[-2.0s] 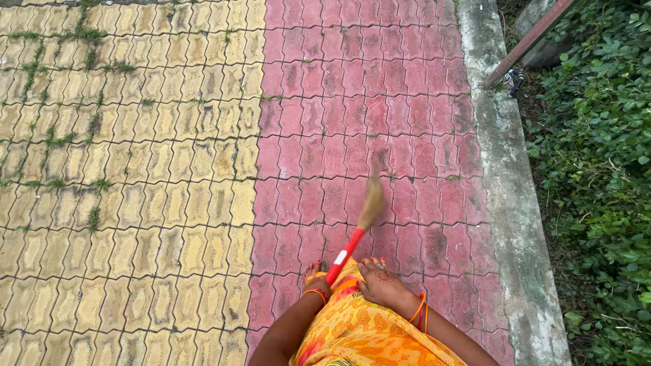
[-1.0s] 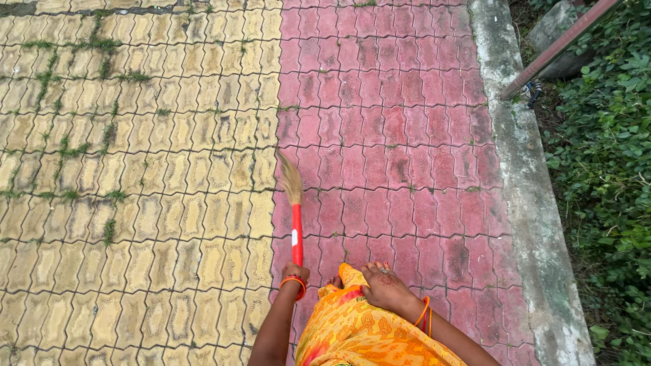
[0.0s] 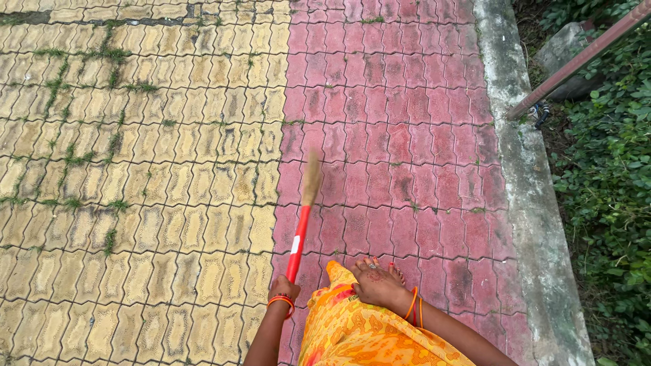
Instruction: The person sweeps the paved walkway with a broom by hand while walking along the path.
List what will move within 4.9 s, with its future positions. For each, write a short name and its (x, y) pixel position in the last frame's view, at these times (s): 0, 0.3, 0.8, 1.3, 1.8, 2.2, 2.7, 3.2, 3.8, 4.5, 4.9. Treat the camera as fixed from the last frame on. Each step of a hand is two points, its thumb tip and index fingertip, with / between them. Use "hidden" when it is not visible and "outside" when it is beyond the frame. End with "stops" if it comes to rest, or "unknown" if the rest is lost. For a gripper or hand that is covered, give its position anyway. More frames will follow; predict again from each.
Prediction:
grass broom with red handle: (304, 216) (306, 212) (402, 214) (340, 199) (404, 205) (365, 178) (347, 201) (412, 204) (344, 199) (399, 192) (345, 175)
left hand: (294, 287)/(285, 282) (315, 265)/(309, 264) (381, 268)/(370, 258) (344, 259)/(338, 262) (382, 250)/(372, 245) (345, 245)/(336, 240) (347, 254)/(337, 249) (379, 260)/(367, 253) (349, 259)/(339, 254) (367, 258)/(357, 249) (356, 226)/(340, 232)
right hand: (357, 288)/(357, 270) (376, 275)/(376, 254) (405, 265)/(402, 247) (411, 260)/(409, 241) (407, 245)/(405, 227) (401, 243)/(400, 224) (406, 249)/(406, 231) (412, 254)/(410, 236) (422, 259)/(419, 241) (414, 258)/(412, 239) (412, 252)/(410, 233)

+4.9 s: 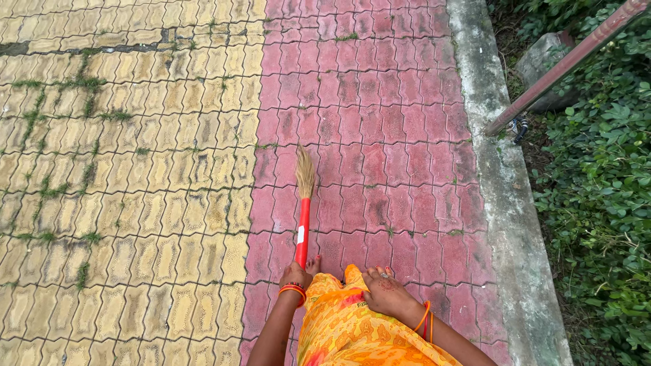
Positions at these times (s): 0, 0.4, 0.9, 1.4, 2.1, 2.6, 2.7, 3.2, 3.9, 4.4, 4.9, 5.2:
grass broom with red handle: (304, 208) (368, 241) (285, 176) (325, 201) (288, 167) (348, 188) (367, 195) (338, 164) (349, 167) (302, 134) (284, 139) (335, 167)
left hand: (315, 263)/(300, 268) (330, 272)/(327, 268) (266, 236)/(262, 230) (302, 249)/(297, 244) (278, 228)/(272, 223) (330, 230)/(326, 228) (341, 233)/(336, 230) (317, 226)/(310, 223) (323, 198)/(318, 189) (278, 190)/(273, 186) (277, 185)/(274, 184) (306, 193)/(306, 196)
right hand: (366, 295)/(367, 272) (346, 272)/(349, 253) (318, 253)/(322, 235) (316, 252)/(323, 237) (326, 227)/(327, 211) (345, 224)/(345, 210) (348, 222)/(348, 207) (362, 214)/(361, 199) (346, 192)/(347, 179) (325, 189)/(328, 176) (322, 193)/(327, 182) (319, 188)/(325, 180)

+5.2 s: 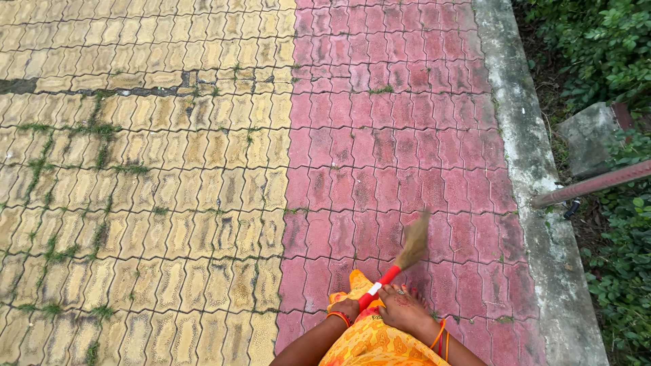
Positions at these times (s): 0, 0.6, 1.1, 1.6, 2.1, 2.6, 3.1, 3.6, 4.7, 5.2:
grass broom with red handle: (392, 272) (342, 219) (398, 242) (393, 232) (360, 212) (428, 250) (341, 201) (409, 223) (369, 191) (377, 190)
left hand: (361, 305)/(358, 304) (329, 292)/(322, 284) (378, 277)/(376, 282) (358, 296)/(352, 290) (362, 280)/(354, 277) (388, 286)/(383, 284) (349, 269)/(339, 266) (385, 252)/(380, 239) (346, 237)/(342, 235) (340, 242)/(336, 236)
right hand: (381, 310)/(383, 293) (381, 272)/(380, 238) (418, 269)/(421, 237) (421, 264)/(423, 231) (417, 252)/(415, 217) (422, 265)/(421, 234) (441, 263)/(440, 232) (420, 239)/(423, 209) (379, 221)/(381, 190) (388, 205)/(386, 172)

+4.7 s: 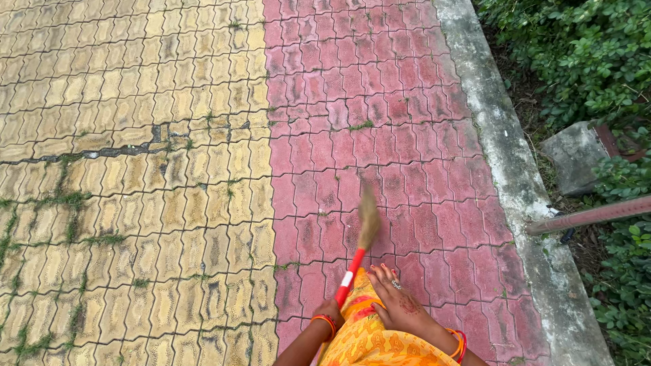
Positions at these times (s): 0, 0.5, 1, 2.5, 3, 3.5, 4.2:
grass broom with red handle: (360, 254) (368, 252) (375, 238) (410, 234) (356, 200) (364, 211) (380, 206)
left hand: (342, 311)/(336, 306) (336, 317)/(331, 309) (365, 297)/(360, 289) (389, 274)/(383, 274) (341, 267)/(332, 259) (363, 262)/(356, 258) (363, 275)/(356, 266)
right hand: (374, 306)/(372, 271) (382, 295)/(376, 259) (412, 284)/(405, 251) (419, 260)/(414, 230) (410, 262)/(406, 231) (416, 269)/(413, 238) (429, 263)/(420, 231)

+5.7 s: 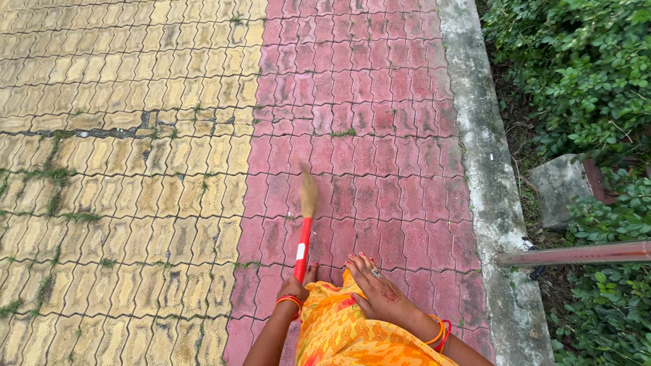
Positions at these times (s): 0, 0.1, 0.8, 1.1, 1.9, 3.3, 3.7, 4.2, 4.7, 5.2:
grass broom with red handle: (306, 225) (329, 234) (329, 220) (272, 195) (352, 230) (288, 180) (279, 179) (377, 192) (287, 152) (306, 150)
left hand: (305, 287)/(294, 281) (314, 294)/(310, 277) (299, 289)/(291, 283) (285, 253)/(277, 256) (299, 287)/(299, 277) (273, 244)/(267, 241) (294, 224)/(288, 224) (357, 235)/(344, 229) (299, 210)/(294, 215) (302, 196)/(296, 195)
right hand: (355, 297)/(351, 262) (353, 296)/(350, 261) (341, 303)/(341, 267) (340, 306)/(342, 271) (322, 292)/(324, 259) (303, 238)/(303, 212) (327, 227)/(324, 202) (347, 214)/(343, 191) (345, 207)/(340, 187) (323, 176)/(323, 154)

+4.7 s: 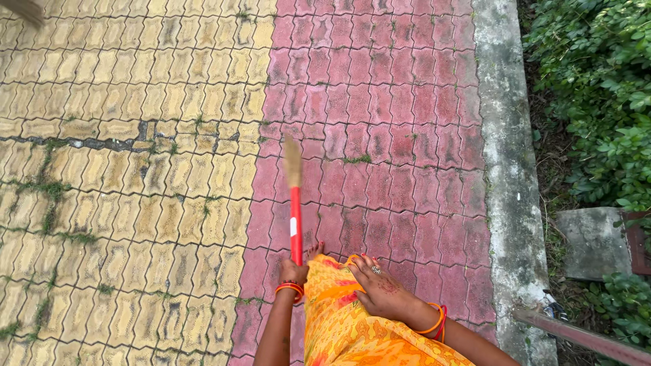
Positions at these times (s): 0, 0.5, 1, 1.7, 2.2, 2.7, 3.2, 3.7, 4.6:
grass broom with red handle: (295, 198) (316, 194) (336, 190) (297, 163) (358, 205) (276, 133) (373, 165) (341, 143) (368, 146)
left hand: (306, 267)/(301, 271) (310, 251)/(303, 246) (289, 246)/(286, 240) (291, 213)/(286, 213) (323, 243)/(310, 234) (285, 194)/(275, 194) (361, 216)/(354, 206) (320, 205)/(315, 202) (353, 186)/(337, 178)
right hand: (359, 295)/(354, 266) (336, 254)/(337, 225) (316, 239)/(319, 212) (318, 242)/(326, 217) (315, 235)/(320, 211) (337, 213)/(338, 190) (362, 205)/(361, 183) (369, 201)/(365, 180) (350, 174)/(351, 154)

